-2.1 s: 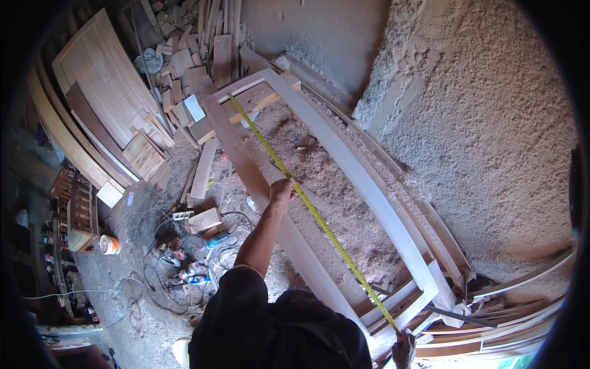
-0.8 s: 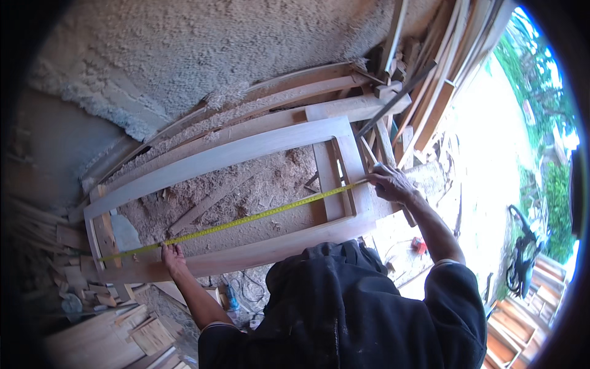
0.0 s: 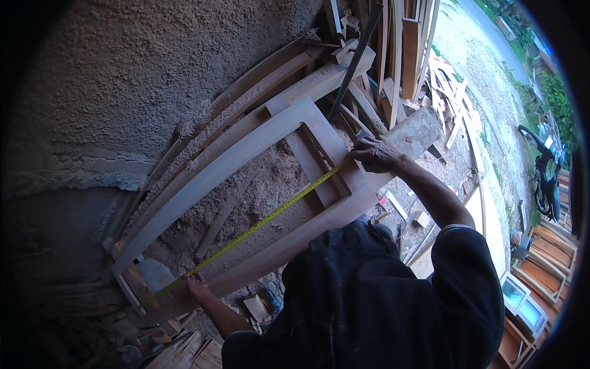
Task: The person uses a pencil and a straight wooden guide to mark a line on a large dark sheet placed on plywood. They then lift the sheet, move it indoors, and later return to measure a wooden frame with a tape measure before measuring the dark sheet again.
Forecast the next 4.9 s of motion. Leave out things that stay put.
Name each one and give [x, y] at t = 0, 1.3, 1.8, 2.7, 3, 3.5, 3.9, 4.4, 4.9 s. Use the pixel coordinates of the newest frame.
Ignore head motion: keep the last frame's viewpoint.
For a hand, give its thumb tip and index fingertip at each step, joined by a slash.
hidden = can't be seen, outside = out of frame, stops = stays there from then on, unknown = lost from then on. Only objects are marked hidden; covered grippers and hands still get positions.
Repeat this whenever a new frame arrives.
orange and black tape measure: [361, 150] [359, 149] [362, 155] [371, 170] [390, 204] [397, 231] [414, 238] [416, 226] [407, 235]
left hand: [182, 275]/[187, 271] [181, 274]/[186, 270] [181, 275]/[186, 271] [163, 270]/[167, 266] [119, 216]/[125, 210] [411, 199]/[408, 202] [426, 224]/[421, 227] [432, 221]/[427, 222] [419, 234]/[414, 235]
right hand: [365, 163]/[350, 156] [363, 162]/[352, 157] [364, 165]/[352, 161] [374, 186]/[361, 174] [384, 226]/[378, 200] [390, 240]/[399, 213] [412, 253]/[427, 242] [366, 304]/[363, 303] [370, 322]/[365, 319]

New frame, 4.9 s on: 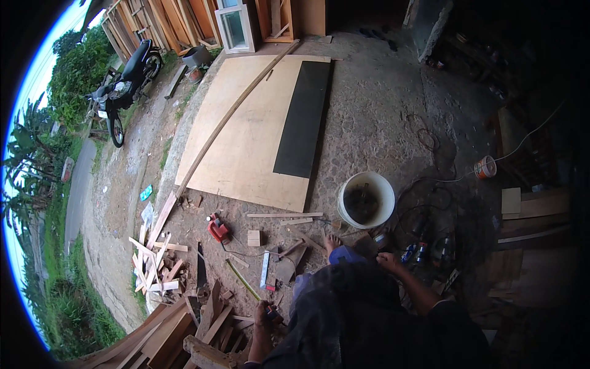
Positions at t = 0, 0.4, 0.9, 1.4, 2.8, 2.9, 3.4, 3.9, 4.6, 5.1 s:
orange and black tape measure: [272, 314] [266, 271] [267, 190] [275, 132] [327, 69] [326, 69] [321, 74] [315, 71] [315, 66] [320, 60]
blue and white marking pen: hidden hidden hidden hidden hidden hidden [333, 66] [330, 63] [310, 64] [317, 63]
left hand: [262, 300]/[267, 302] [258, 254]/[261, 255] [273, 172]/[273, 177] [279, 117]/[279, 123] [313, 73]/[316, 71] [313, 73]/[316, 70] [310, 77]/[312, 74] [307, 76]/[308, 73] [309, 70]/[311, 69] [297, 91]/[297, 89]
right hand: [376, 258]/[378, 258] [395, 253]/[393, 254] [382, 248]/[380, 251] [387, 168]/[387, 170] [343, 54]/[342, 55] [342, 57]/[341, 57] [338, 62]/[336, 62] [332, 62]/[327, 61] [315, 62]/[311, 64] [323, 60]/[316, 62]

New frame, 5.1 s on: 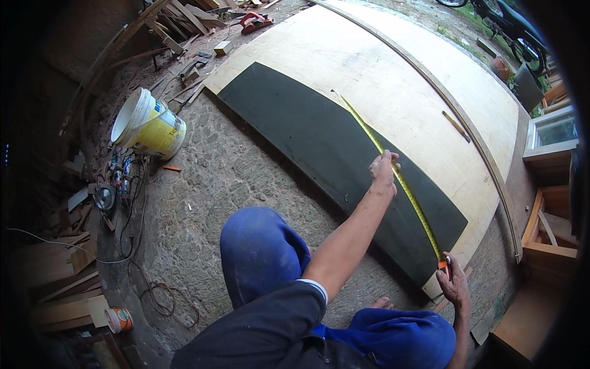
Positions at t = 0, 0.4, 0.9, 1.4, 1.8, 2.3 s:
orange and black tape measure: [445, 268] [463, 302] [451, 225] [453, 216] [456, 222] [478, 246]
blue and white marking pen: [447, 259] [465, 298] [453, 221] [453, 210] [452, 215] [474, 241]
left hand: [384, 149]/[392, 154] [311, 99]/[318, 101] [334, 127]/[336, 122] [345, 129]/[334, 124] [361, 134]/[343, 124] [428, 207]/[438, 189]
right hand: [441, 275]/[448, 257] [459, 307]/[463, 295] [447, 233]/[450, 220] [450, 224]/[453, 211] [453, 229]/[455, 214] [476, 253]/[478, 236]

